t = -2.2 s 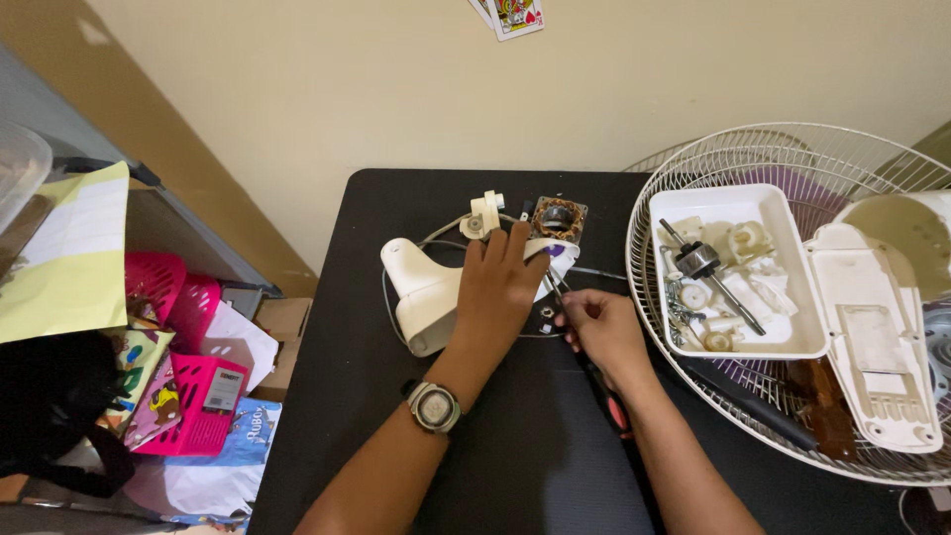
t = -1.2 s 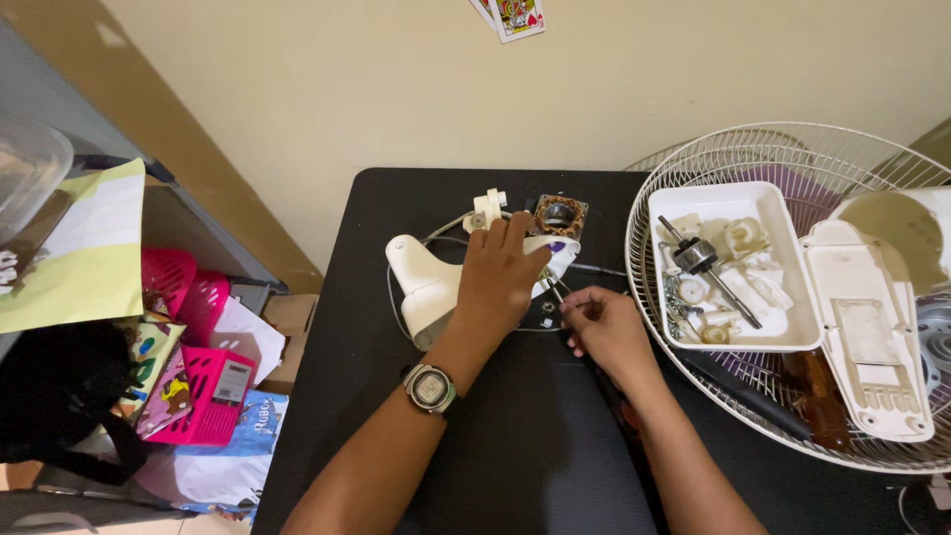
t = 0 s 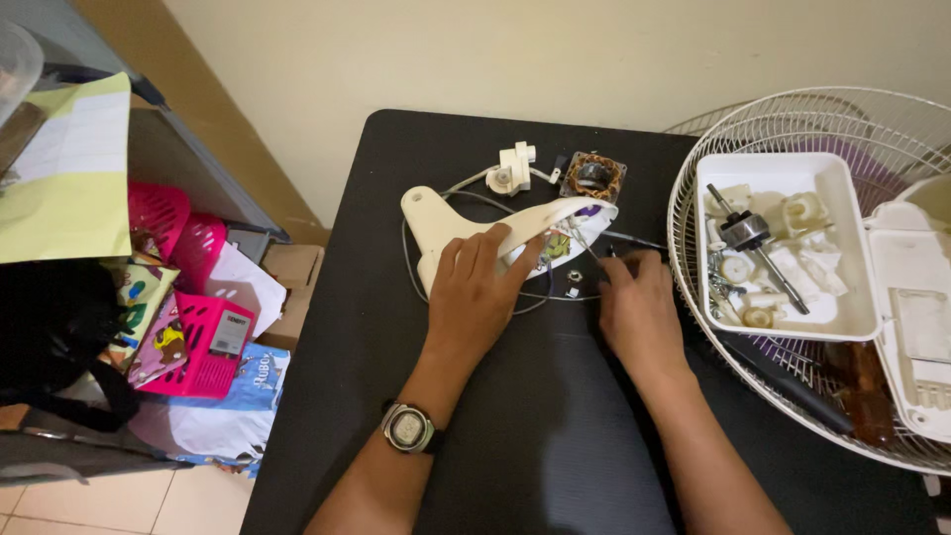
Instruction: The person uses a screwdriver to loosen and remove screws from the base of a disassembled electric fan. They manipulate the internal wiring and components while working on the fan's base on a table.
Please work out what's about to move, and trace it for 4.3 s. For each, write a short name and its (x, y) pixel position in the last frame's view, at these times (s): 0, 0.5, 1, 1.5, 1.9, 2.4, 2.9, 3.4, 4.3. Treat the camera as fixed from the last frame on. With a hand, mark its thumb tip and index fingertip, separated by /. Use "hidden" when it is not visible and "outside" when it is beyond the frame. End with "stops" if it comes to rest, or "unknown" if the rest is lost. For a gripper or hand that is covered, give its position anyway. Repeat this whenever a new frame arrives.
white plastic fan base housing: (498, 242) (493, 241) (493, 239) (494, 239) (497, 239) (500, 238) (508, 255) (517, 254) (529, 246)
red and black screwdriver: (606, 282) (644, 377) stops
small metal nut: (575, 276) (575, 276) (575, 276) (575, 276) (574, 277) (589, 253) (589, 253) (585, 259) hidden
left hand: (508, 266)/(540, 230) (510, 268)/(533, 236) (516, 268)/(534, 237) (521, 266)/(533, 237) (519, 269)/(533, 239) (521, 273)/(536, 240) (521, 260)/(535, 239) (525, 231)/(551, 215) (527, 227)/(556, 214)
right hand: (607, 290)/(605, 262) (600, 267)/(596, 239) (575, 267)/(577, 239) (585, 276)/(579, 254) (577, 289)/(577, 267) (589, 266)/(593, 243) (593, 267)/(595, 241) (585, 272)/(591, 247) (581, 266)/(590, 242)

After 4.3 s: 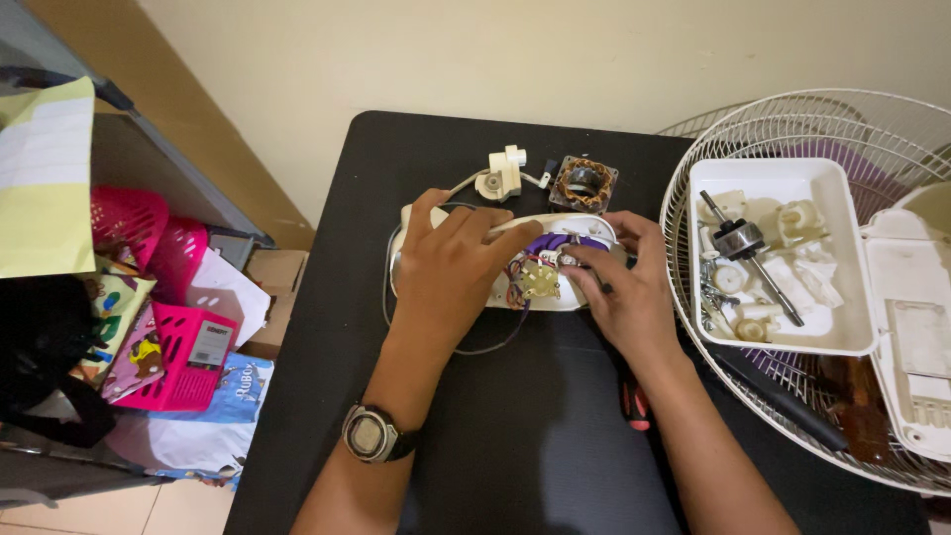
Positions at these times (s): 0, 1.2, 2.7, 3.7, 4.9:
left hand: (504, 237)/(534, 223) (515, 243)/(535, 229) (484, 229)/(514, 215) (540, 309)/(533, 248) (534, 285)/(535, 259)
right hand: (564, 274)/(573, 249) (572, 276)/(569, 266) (589, 258)/(589, 247) stops

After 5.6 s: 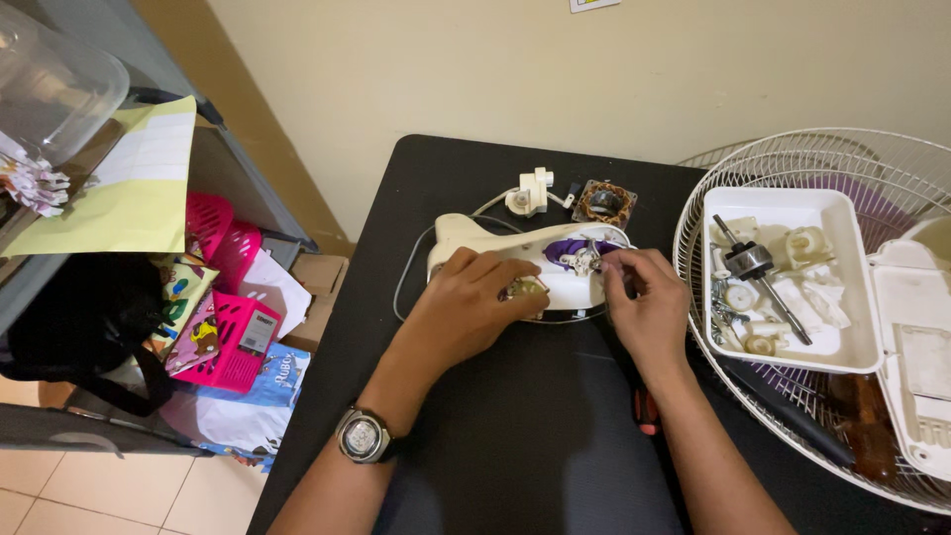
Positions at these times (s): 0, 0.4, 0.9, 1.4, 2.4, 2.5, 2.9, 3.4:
yellow-green switch board with wires: (525, 290) (522, 307) (522, 294) (505, 286) (528, 301) (527, 299) (531, 302) (520, 272)
left hand: (526, 307)/(543, 301) (511, 322)/(531, 318) (512, 313)/(533, 306) (499, 301)/(518, 291) (513, 310)/(524, 266) (511, 303)/(522, 260) (534, 329)/(548, 273) (524, 296)/(528, 237)

